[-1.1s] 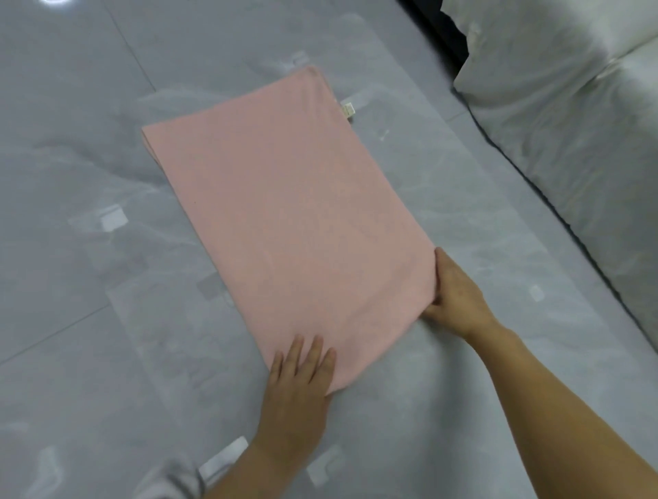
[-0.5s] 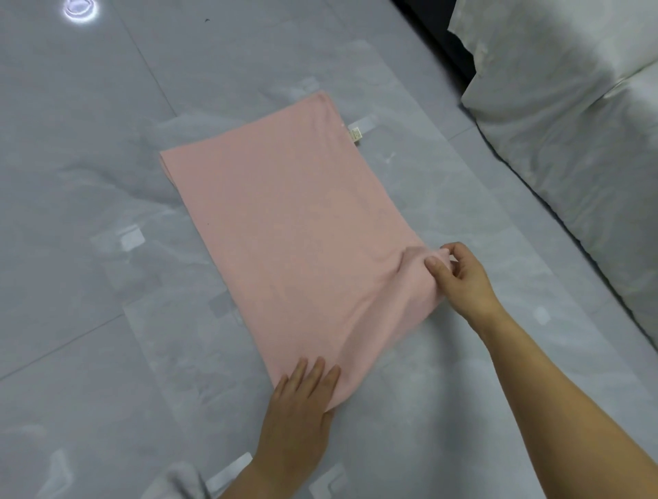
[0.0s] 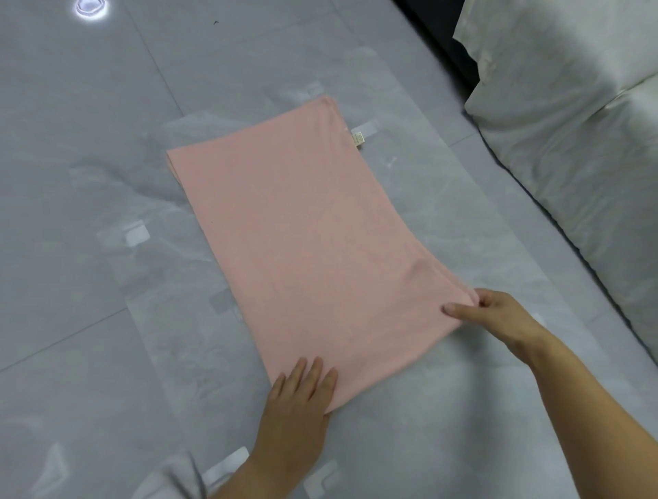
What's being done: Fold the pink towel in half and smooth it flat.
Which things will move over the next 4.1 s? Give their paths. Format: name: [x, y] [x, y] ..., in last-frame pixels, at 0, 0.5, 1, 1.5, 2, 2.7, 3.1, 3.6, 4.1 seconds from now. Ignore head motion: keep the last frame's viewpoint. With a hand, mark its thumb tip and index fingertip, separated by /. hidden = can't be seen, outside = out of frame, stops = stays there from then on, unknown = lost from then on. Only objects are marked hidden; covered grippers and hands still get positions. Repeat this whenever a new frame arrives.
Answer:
pink towel: [313, 252] [310, 250] [301, 226] [284, 188] [276, 187] [272, 186] [275, 188] [278, 183] [279, 235]
left hand: [327, 415]/[336, 378] [314, 407]/[329, 389] [262, 284]/[259, 279] [207, 153]/[206, 147] [194, 140]/[193, 132] [211, 148]/[197, 141] [262, 177]/[246, 151] [249, 263]/[254, 232] [212, 266]/[223, 266]
right hand: [442, 313]/[447, 310] [463, 354]/[444, 325] [422, 220]/[418, 221] [362, 122]/[355, 125] [325, 104]/[330, 99] [305, 104]/[313, 88] [272, 149]/[283, 116] [365, 226]/[327, 187] [345, 273]/[355, 264]

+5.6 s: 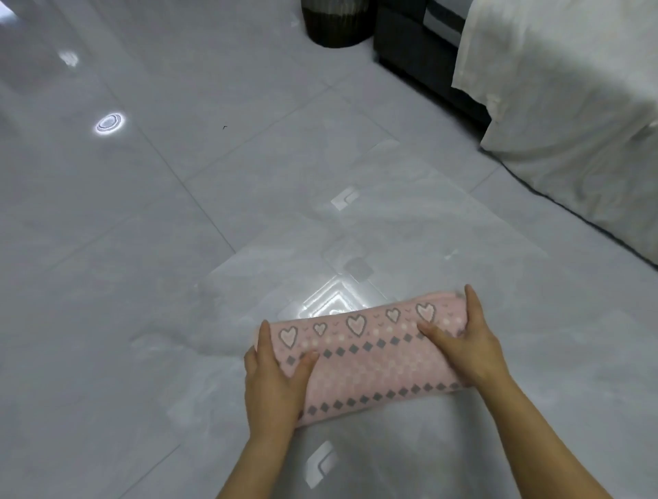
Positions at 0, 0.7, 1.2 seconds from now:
pink towel: [370, 358] [418, 242] [439, 226]
left hand: [313, 348]/[263, 319] [381, 198]/[378, 165] [408, 195]/[411, 162]
right hand: [420, 320]/[467, 283] [486, 243]/[511, 231] [484, 242]/[509, 222]

